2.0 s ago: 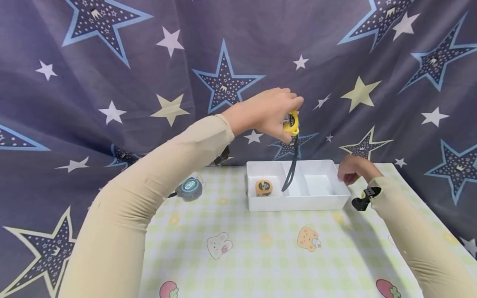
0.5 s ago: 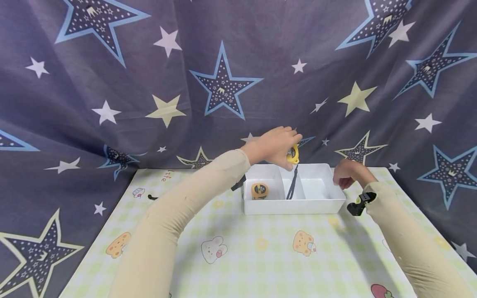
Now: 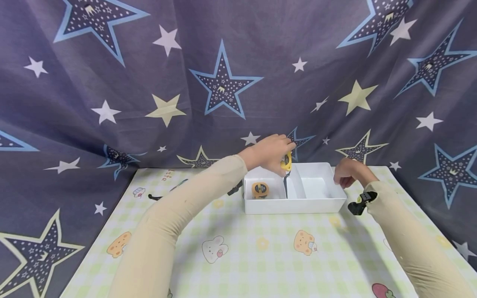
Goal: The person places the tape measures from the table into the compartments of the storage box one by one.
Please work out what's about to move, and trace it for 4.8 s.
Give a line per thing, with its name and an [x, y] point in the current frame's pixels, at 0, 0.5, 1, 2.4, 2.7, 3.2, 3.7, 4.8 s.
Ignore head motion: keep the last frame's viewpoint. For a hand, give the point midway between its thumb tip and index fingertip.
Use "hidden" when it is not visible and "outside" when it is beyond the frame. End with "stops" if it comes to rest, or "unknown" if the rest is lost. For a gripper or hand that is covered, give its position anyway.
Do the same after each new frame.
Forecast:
yellow tape measure with black strap: [286, 161] [293, 167] [297, 171] [298, 179] [297, 180] stops
left hand: [284, 160] [290, 165] [293, 170] [294, 177] [292, 177] [290, 179] stops

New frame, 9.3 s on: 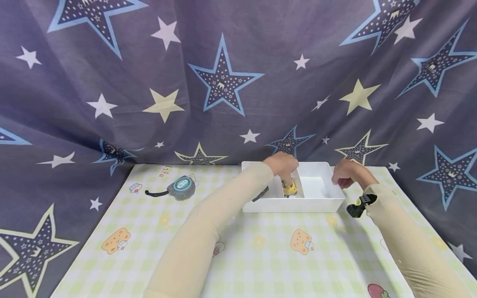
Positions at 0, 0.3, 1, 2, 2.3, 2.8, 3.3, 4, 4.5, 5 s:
left hand: [284, 178] [286, 177] [287, 165] [208, 157] [196, 169] [186, 181] stops

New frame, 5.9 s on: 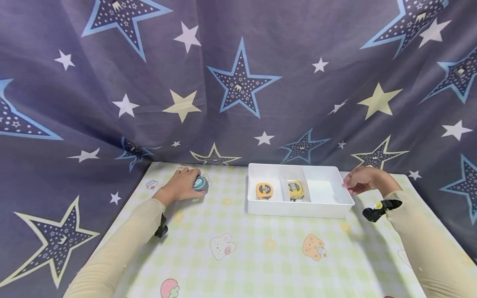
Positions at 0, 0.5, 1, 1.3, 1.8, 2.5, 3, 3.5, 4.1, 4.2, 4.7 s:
grey and teal tape measure: [199, 184] [200, 184] [200, 184] [201, 185] [202, 180] [217, 170] [226, 162] [237, 156] [257, 148] [263, 146] [288, 142]
left hand: [197, 182] [199, 181] [201, 183] [201, 185] [203, 179] [218, 168] [226, 160] [237, 155] [258, 148] [262, 146] [287, 143]

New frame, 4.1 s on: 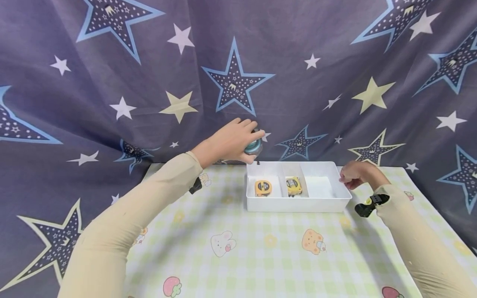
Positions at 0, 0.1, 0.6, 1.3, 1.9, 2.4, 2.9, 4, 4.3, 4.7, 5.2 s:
grey and teal tape measure: [253, 146] [258, 143] [281, 139] [307, 146] [317, 159] [316, 167] [319, 181] [317, 178] [317, 176] [318, 174] [323, 176]
left hand: [254, 145] [258, 144] [282, 140] [308, 147] [318, 161] [316, 169] [317, 182] [316, 180] [316, 176] [318, 175] [322, 175]

